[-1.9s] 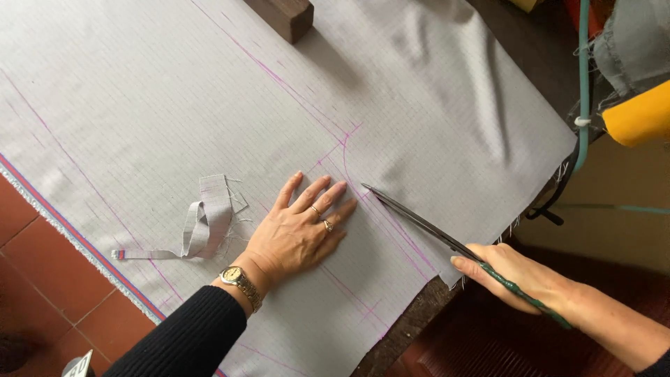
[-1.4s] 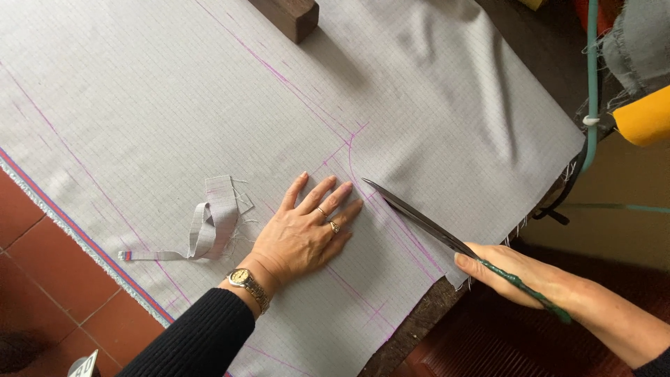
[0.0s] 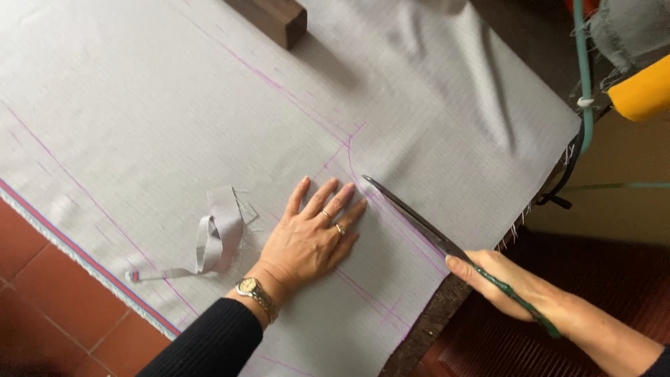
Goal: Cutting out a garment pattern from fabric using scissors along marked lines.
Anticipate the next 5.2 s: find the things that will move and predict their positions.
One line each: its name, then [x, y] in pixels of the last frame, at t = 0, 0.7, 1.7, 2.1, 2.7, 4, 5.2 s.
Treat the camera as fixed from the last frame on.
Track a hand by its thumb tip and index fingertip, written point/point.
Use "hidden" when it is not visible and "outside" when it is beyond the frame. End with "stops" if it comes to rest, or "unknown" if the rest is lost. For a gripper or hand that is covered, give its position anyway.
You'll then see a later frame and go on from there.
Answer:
green-handled tailor's scissors: [454, 251] [430, 260] [424, 270] [418, 270] [412, 270] [373, 270] [349, 252]
left hand: [357, 235]/[366, 202] [347, 236]/[350, 196] [329, 196]/[349, 166] [321, 194]/[345, 167] [317, 194]/[342, 170] [309, 190]/[333, 162] [307, 185]/[324, 155]
right hand: [449, 259]/[483, 276] [423, 268]/[456, 292] [417, 279]/[433, 307] [408, 279]/[437, 304] [398, 276]/[406, 306] [359, 277]/[380, 317] [332, 251]/[349, 292]

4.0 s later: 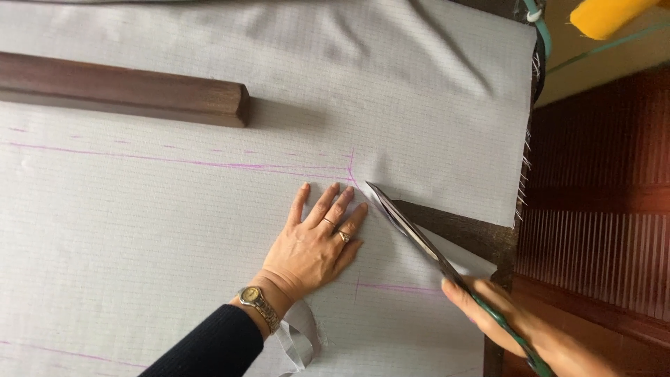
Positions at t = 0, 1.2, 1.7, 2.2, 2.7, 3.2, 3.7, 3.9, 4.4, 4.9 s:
green-handled tailor's scissors: [448, 270] [421, 268] [410, 264] [403, 264] [438, 272] [557, 272] [586, 265] [539, 244] [497, 208] [480, 177]
pink tailor's chalk: hidden hidden hidden hidden [448, 318] [561, 317] [585, 283] [544, 258] [524, 235] [507, 199]
left hand: [361, 243]/[367, 206] [357, 240]/[354, 204] [361, 240]/[358, 203] [362, 239]/[359, 200] [358, 239]/[355, 204] [419, 258]/[400, 202] [494, 290]/[482, 235] [505, 314]/[503, 265] [402, 269]/[397, 231] [399, 265]/[394, 231]
right hand: [442, 284]/[479, 307] [407, 277]/[444, 303] [397, 270]/[420, 298] [388, 267]/[408, 294] [433, 281]/[447, 317] [551, 291]/[553, 314] [573, 289]/[583, 297] [536, 259]/[555, 274] [505, 195]/[501, 238] [486, 163]/[486, 202]

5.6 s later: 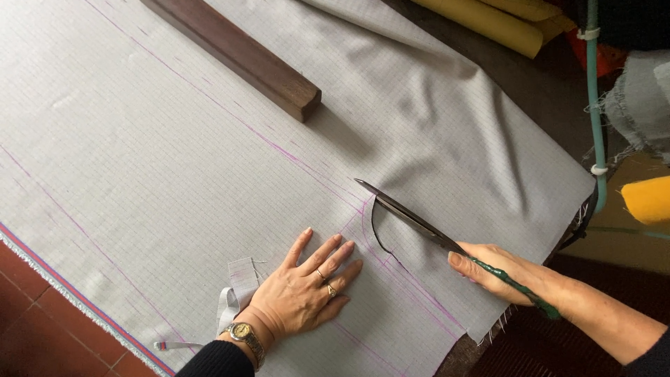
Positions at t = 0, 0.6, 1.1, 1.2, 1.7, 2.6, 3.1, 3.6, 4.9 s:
green-handled tailor's scissors: [452, 246] [453, 244] [432, 230] [430, 228] [433, 228] [407, 214] [389, 203] [386, 199] [379, 201]
long dark wooden block: [230, 50] [230, 50] [230, 50] [230, 50] [230, 50] [230, 50] [230, 50] [230, 50] outside
left hand: [349, 298]/[360, 265] [348, 297]/[358, 266] [347, 297]/[356, 266] [347, 297]/[356, 266] [346, 298]/[356, 266] [342, 299]/[352, 267] [340, 301]/[349, 268] [339, 301]/[348, 267] outside
right hand: [452, 258]/[473, 276] [445, 253]/[477, 266] [427, 241]/[457, 253] [425, 239]/[456, 251] [426, 239]/[458, 247] [395, 221]/[426, 232] [381, 211]/[411, 225] [372, 205]/[402, 216] [374, 220]/[392, 225]

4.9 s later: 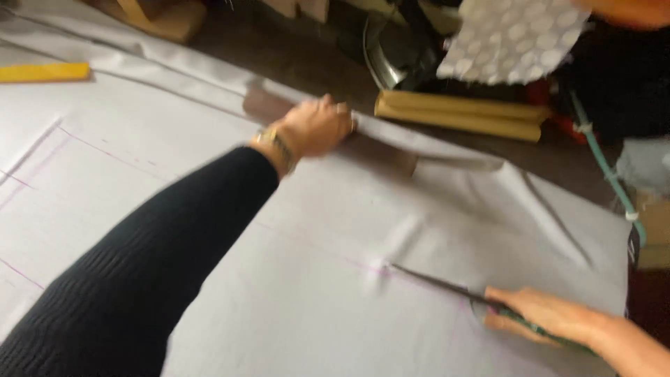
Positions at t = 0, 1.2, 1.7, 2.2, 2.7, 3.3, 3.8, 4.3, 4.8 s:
green-handled tailor's scissors: [479, 299] [463, 284] [465, 284] [441, 278] [439, 279] [419, 273] [424, 278] [397, 266] [395, 266]
pink tailor's chalk: hidden hidden hidden hidden hidden hidden [450, 305] [421, 291] [411, 288]
left hand: [334, 129]/[345, 125] [383, 346]/[353, 294] [382, 345]/[352, 293] [382, 346]/[350, 293] [380, 347]/[348, 294] [378, 347]/[346, 294] [374, 348]/[339, 294] [290, 304]/[257, 254] [289, 303]/[256, 253]
right hand: [486, 320]/[501, 319] [464, 300]/[494, 300] [462, 298]/[494, 293] [434, 290]/[466, 294] [432, 291]/[466, 291] [412, 284]/[443, 288] [420, 288]/[447, 296] [393, 275]/[420, 284] [385, 275]/[415, 276]

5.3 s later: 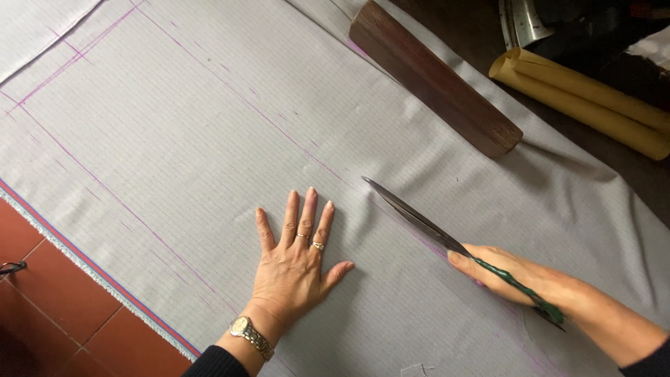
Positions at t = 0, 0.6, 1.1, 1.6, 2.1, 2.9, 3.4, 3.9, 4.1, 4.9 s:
green-handled tailor's scissors: [459, 248] [440, 235] [420, 221] [415, 218] [393, 202] [393, 206] [382, 192] [365, 181] stops
pink tailor's chalk: [478, 283] hidden hidden hidden [412, 236] [404, 236] [393, 223] [377, 210] [380, 211] hidden
left hand: [354, 266]/[330, 205] [352, 265]/[328, 204] [350, 265]/[325, 202] [350, 264]/[323, 200] [266, 196]/[239, 133] [259, 201]/[232, 140] stops
right hand: [450, 257]/[479, 274] [428, 244]/[462, 255] [411, 228]/[440, 241] [399, 224]/[431, 239] [384, 208]/[416, 223] [391, 217]/[405, 236] [379, 199]/[392, 223] [359, 186]/[377, 211] [358, 190]/[385, 206] [357, 192]/[385, 207]

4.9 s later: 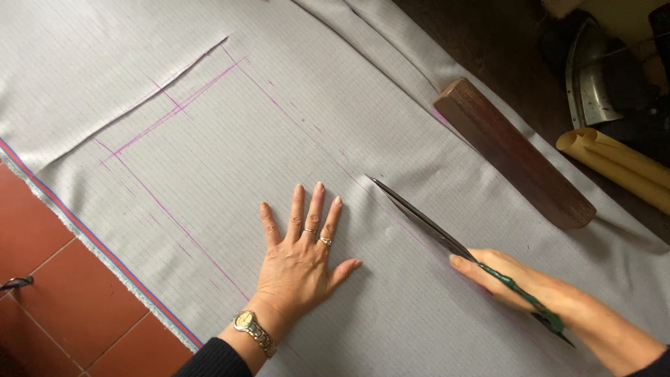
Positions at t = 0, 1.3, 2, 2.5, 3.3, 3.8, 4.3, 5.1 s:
green-handled tailor's scissors: [463, 252] [431, 220] [414, 206] [392, 181] [368, 157] [369, 164] [342, 140] [321, 121]
left hand: [361, 265]/[339, 202] [314, 191]/[286, 130] [279, 130]/[253, 70] [277, 129]/[250, 68] [273, 128]/[247, 68] [269, 128]/[242, 66] [268, 128]/[229, 66] [266, 128]/[223, 64]
right hand: [453, 259]/[482, 277] [425, 228]/[453, 247] [403, 216]/[435, 227] [381, 189]/[411, 201] [358, 166]/[389, 177] [357, 176]/[387, 182] [329, 147]/[358, 160] [306, 126]/[335, 140]

